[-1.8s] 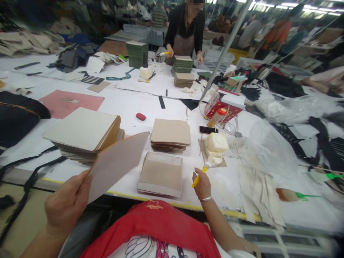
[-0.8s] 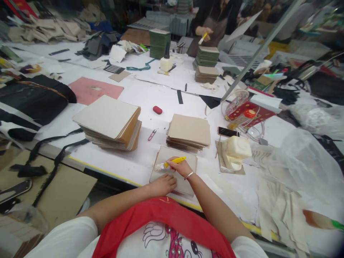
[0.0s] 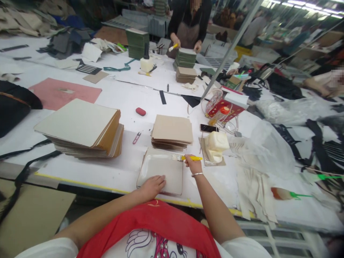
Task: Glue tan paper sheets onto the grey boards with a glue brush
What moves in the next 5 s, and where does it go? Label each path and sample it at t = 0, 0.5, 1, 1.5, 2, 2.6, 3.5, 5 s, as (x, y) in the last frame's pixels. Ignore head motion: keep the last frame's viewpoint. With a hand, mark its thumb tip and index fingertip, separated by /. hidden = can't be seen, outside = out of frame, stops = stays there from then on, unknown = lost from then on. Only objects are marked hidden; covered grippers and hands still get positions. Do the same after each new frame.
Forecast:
yellow-handled glue brush: (188, 158) (186, 203) (156, 166) (182, 157) (212, 167) (195, 166) (188, 175) (186, 174)
tan paper sheet: (173, 129) (173, 129) (173, 129) (173, 129) (175, 129) (163, 145) (162, 168) (163, 167)
left hand: (161, 190)/(165, 183) (160, 190)/(166, 183) (162, 189)/(167, 184) (168, 181)/(167, 179) (169, 141)/(173, 134) (173, 166)/(169, 159) (144, 169)/(140, 175) (146, 168)/(141, 173)
right hand: (185, 154)/(184, 158) (183, 200)/(180, 195) (153, 166)/(152, 162) (183, 155)/(178, 154) (209, 161)/(206, 156) (186, 163)/(190, 163) (182, 175)/(184, 175) (181, 174)/(183, 172)

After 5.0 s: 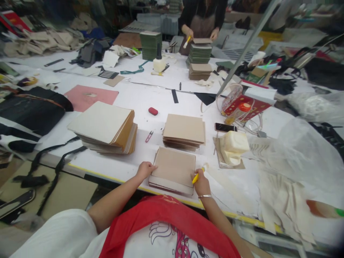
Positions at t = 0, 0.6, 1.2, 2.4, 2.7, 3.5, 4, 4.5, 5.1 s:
yellow-handled glue brush: (198, 176) (203, 173) (186, 157) (222, 179) (216, 176) (228, 182) (198, 166) (194, 160) (193, 158)
pale fabric strip: hidden hidden (216, 179) (216, 179) (207, 177) (220, 178) (177, 161) (175, 155) (174, 154)
left hand: (157, 166)/(152, 171) (158, 167)/(161, 164) (165, 174)/(166, 168) (172, 175)/(175, 165) (201, 178)/(205, 161) (213, 169)/(210, 169) (164, 156)/(163, 160) (162, 152)/(160, 156) (162, 152)/(160, 156)
right hand: (193, 175)/(195, 173) (196, 170)/(199, 166) (184, 155)/(183, 156) (214, 177)/(215, 173) (209, 174)/(211, 172) (217, 182)/(221, 177) (192, 165)/(195, 163) (188, 159)/(192, 158) (188, 159)/(192, 157)

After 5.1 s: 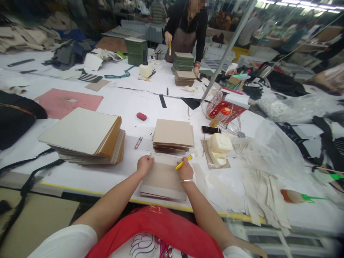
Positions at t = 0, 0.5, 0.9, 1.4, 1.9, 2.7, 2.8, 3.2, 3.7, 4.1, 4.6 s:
yellow-handled glue brush: (184, 162) (178, 167) (190, 168) (190, 173) (196, 180) (239, 164) (233, 164) (233, 171) (238, 156) (171, 128) (198, 120)
grey board: (81, 130) (81, 130) (81, 130) (84, 140) (168, 179) stops
left hand: (153, 158)/(151, 162) (164, 176)/(161, 162) (109, 160)/(101, 147) (99, 162)/(104, 155) (175, 205)/(178, 195) (154, 197)/(158, 186) (154, 197)/(157, 185) (159, 183)/(160, 174) (180, 156)/(183, 146) (180, 151)/(183, 144) (180, 149)/(183, 143)
right hand: (180, 163)/(183, 161) (178, 170)/(176, 165) (182, 172)/(184, 164) (181, 174)/(182, 168) (190, 181)/(191, 176) (236, 161)/(237, 159) (230, 161)/(233, 158) (233, 166)/(232, 164) (231, 152)/(228, 153) (166, 126)/(166, 128) (193, 117)/(192, 120)

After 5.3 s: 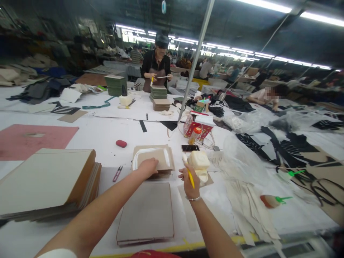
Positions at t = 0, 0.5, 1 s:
yellow-handled glue brush: (190, 174) (166, 168) (175, 180)
tan paper sheet: (152, 158) (136, 129) (138, 160)
left hand: (157, 171)/(156, 165) (129, 143)/(130, 141) (134, 179)/(132, 173)
right hand: (185, 170)/(184, 164) (165, 168)/(165, 168) (167, 177)/(170, 177)

